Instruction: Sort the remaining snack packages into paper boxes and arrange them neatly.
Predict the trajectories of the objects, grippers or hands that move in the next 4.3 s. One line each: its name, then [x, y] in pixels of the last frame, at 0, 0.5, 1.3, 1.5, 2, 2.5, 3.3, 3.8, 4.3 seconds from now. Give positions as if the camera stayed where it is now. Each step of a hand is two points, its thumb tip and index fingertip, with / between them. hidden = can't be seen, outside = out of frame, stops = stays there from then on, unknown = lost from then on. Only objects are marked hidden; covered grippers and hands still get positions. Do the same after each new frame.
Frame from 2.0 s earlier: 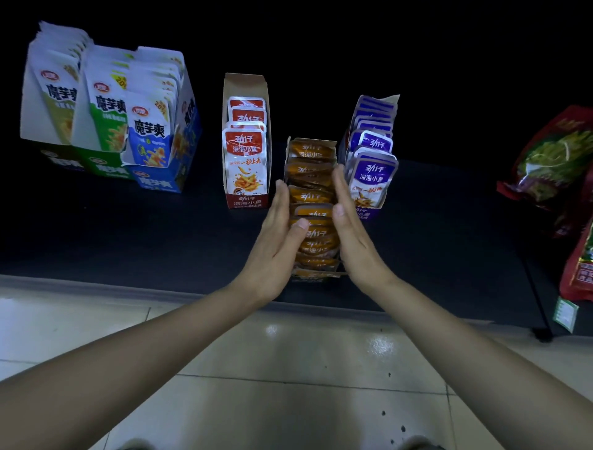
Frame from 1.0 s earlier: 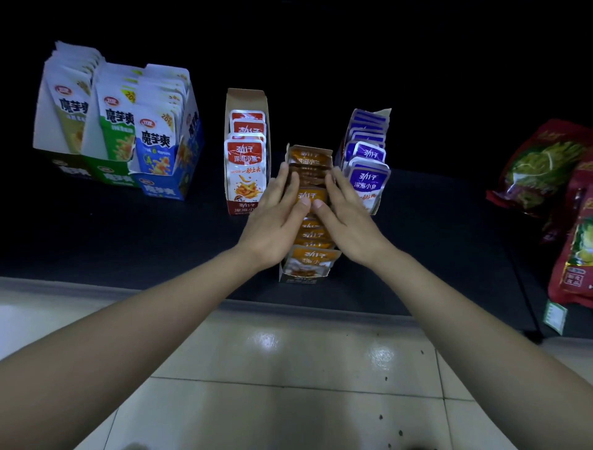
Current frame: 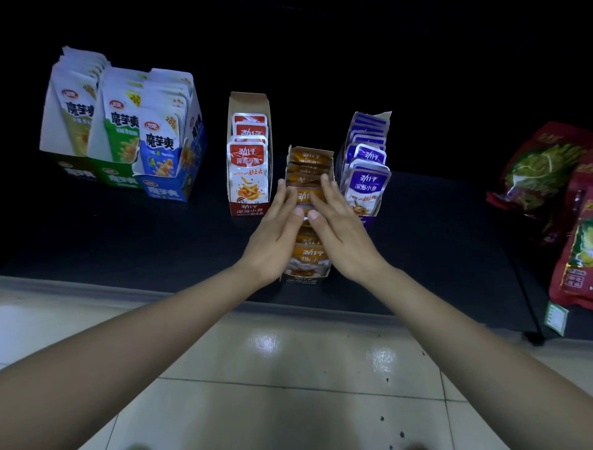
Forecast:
paper box of orange snack packets: [308, 213] [307, 214] [310, 210] [310, 206] [299, 167] [291, 157] [288, 149] stops
paper box of red snack packets: [250, 156] [250, 156] [250, 156] [250, 156] [247, 148] [240, 163] [218, 216] [220, 214] [217, 201]
left hand: [302, 206]/[296, 182] [298, 211]/[293, 185] [300, 213]/[292, 191] [299, 210]/[292, 190] [270, 180]/[274, 180] [240, 227]/[248, 220] [213, 244]/[205, 194] [224, 241]/[208, 178] [218, 243]/[213, 210]
right hand: [310, 213]/[315, 185] [312, 215]/[310, 194] [300, 256]/[330, 197] [308, 250]/[330, 199] [296, 200]/[317, 157] [282, 188]/[315, 147] [224, 237]/[228, 199] [232, 236]/[233, 188] [228, 238]/[217, 212]

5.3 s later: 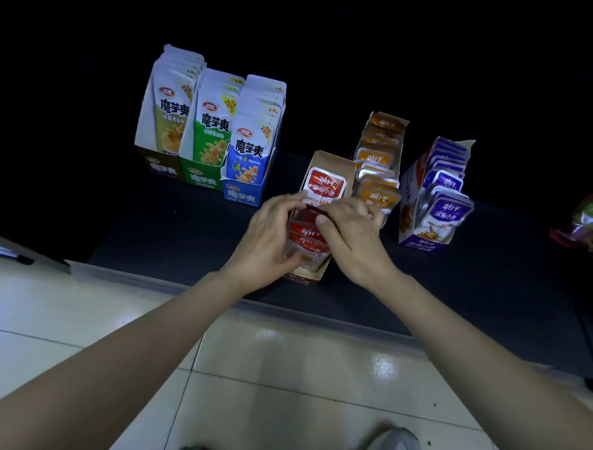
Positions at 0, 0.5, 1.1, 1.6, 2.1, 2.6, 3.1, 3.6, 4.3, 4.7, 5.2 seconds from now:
paper box of red snack packets: [317, 218] [317, 219] [287, 223] [286, 223] [287, 221] [293, 220] [292, 216] [284, 224] [286, 221] [286, 219] [285, 226]
red and white snack packet: hidden hidden hidden hidden hidden hidden hidden [283, 207] [304, 210] [298, 208] [300, 212]
left hand: [305, 251]/[304, 204] [305, 257]/[304, 222] [288, 262]/[280, 213] [289, 255]/[291, 216] [288, 253]/[288, 213] [288, 253]/[288, 214] [289, 248]/[291, 218] [281, 260]/[280, 235] [286, 256]/[285, 231] stops
right hand: [320, 215]/[311, 209] [323, 212]/[316, 195] [287, 264]/[287, 221] [296, 200]/[298, 171] [287, 208]/[291, 175] [287, 195]/[302, 187] [290, 210]/[296, 174] [283, 214]/[283, 185] [297, 208]/[286, 173] [290, 218]/[281, 179] [305, 219]/[286, 202]

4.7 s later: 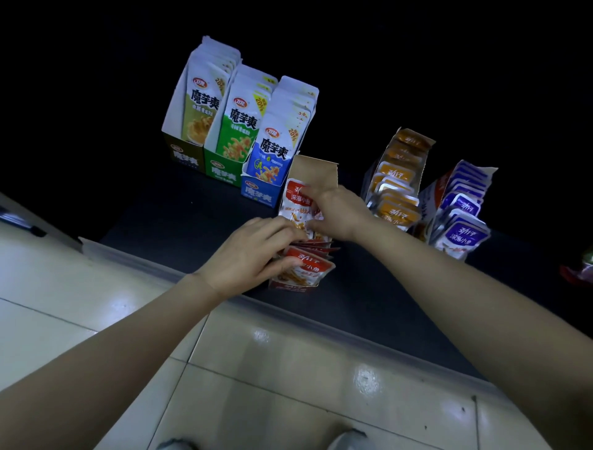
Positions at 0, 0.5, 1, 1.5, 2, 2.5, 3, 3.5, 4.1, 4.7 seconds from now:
paper box of red snack packets: [305, 224] [305, 230] [308, 233] [311, 235] [312, 235] [312, 233] [310, 232] [310, 232] [308, 231] [305, 229]
red and white snack packet: [314, 213] [317, 218] [333, 218] [356, 221] [318, 206] [313, 227] hidden hidden hidden hidden
left hand: [302, 258]/[302, 235] [304, 261]/[304, 238] [304, 262]/[306, 238] [305, 262]/[308, 236] [307, 261]/[312, 230] [313, 256]/[313, 221] [310, 256]/[313, 220] [305, 253]/[310, 218] [302, 252]/[307, 225] [301, 252]/[306, 225]
right hand: [305, 222]/[301, 182] [321, 226]/[304, 206] [335, 224]/[330, 197] [371, 218]/[361, 202] [328, 223]/[333, 217] [337, 199]/[330, 188] [316, 214]/[300, 179] [310, 212]/[296, 178] [301, 213]/[286, 187] [310, 203]/[304, 189]

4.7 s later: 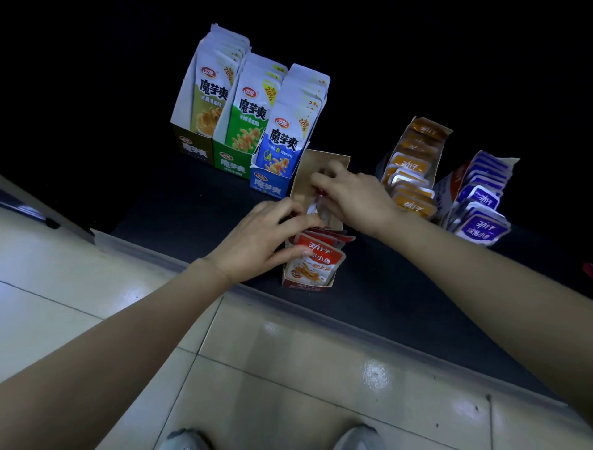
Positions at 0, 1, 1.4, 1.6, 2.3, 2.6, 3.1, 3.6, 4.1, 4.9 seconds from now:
paper box of red snack packets: [315, 222] [318, 222] [317, 217] [316, 216] [314, 216] [315, 212] [322, 208] [333, 155] [329, 153] [328, 150]
left hand: [311, 245]/[316, 218] [319, 243]/[310, 200] [322, 239]/[288, 169] [304, 253]/[290, 180] [299, 245]/[294, 177] [292, 244]/[294, 177] [302, 226]/[302, 174] [283, 206]/[285, 162] [292, 216]/[298, 169] [324, 237]/[336, 195]
right hand: [320, 195]/[314, 181] [323, 218]/[321, 206] [312, 240]/[318, 182] [312, 237]/[316, 175] [302, 237]/[328, 170] [309, 222]/[329, 167] [294, 282]/[306, 236] [318, 207]/[311, 200] [323, 211]/[314, 188] [381, 239]/[380, 233]

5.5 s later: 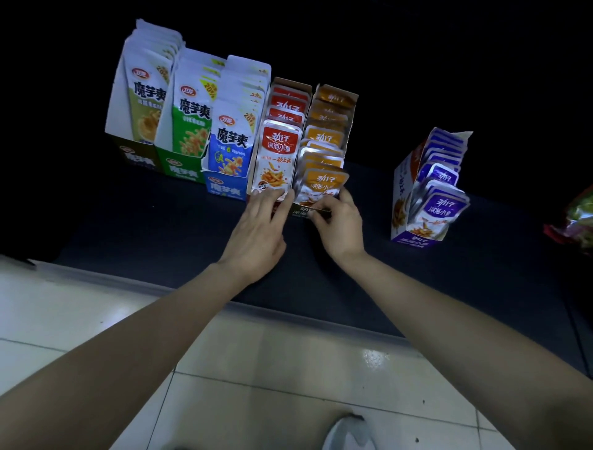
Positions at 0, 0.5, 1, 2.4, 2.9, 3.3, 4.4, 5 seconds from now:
paper box of purple snack packets: [431, 188] [431, 188] [435, 189] [363, 175] [365, 173] [366, 172] [370, 173] [372, 172]
left hand: [275, 236]/[287, 192] [298, 215]/[309, 158] [360, 235]/[387, 204] [334, 202]/[345, 145] [327, 202]/[341, 144] [371, 197]/[359, 165] [356, 193]/[362, 174] [355, 200]/[366, 175]
right hand: [312, 212]/[312, 209] [326, 198]/[344, 161] [440, 225]/[453, 205] [369, 201]/[376, 166] [353, 201]/[361, 164] [365, 208]/[371, 166] [378, 173]/[375, 171] [377, 175]/[383, 155]

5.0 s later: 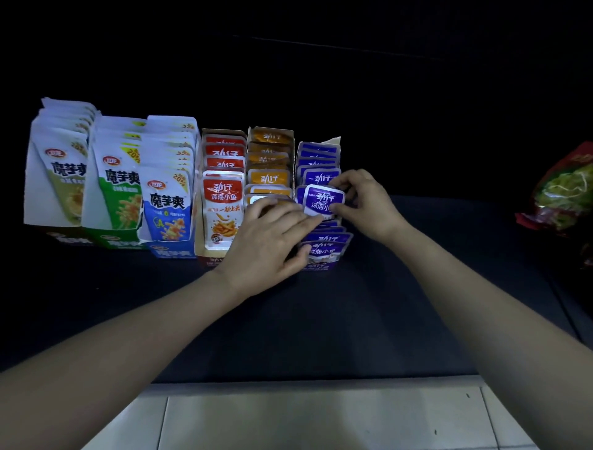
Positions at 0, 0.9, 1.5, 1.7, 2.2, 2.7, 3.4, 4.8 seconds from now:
paper box of orange snack packets: [270, 183] [270, 183] [270, 183] [270, 183] [270, 183] [270, 183] [267, 194] [268, 195]
left hand: [309, 242]/[316, 212] [306, 235]/[310, 199] [316, 224]/[304, 170] [317, 226]/[307, 167] [299, 236]/[272, 176] [297, 225]/[285, 175] [276, 239]/[267, 201] [275, 238]/[260, 167]
right hand: [332, 205]/[333, 182] [329, 198]/[322, 184] [330, 198]/[343, 169] [330, 196]/[345, 162] [302, 212]/[312, 169] [301, 213]/[308, 175] [281, 188]/[275, 167] [270, 194]/[274, 163]

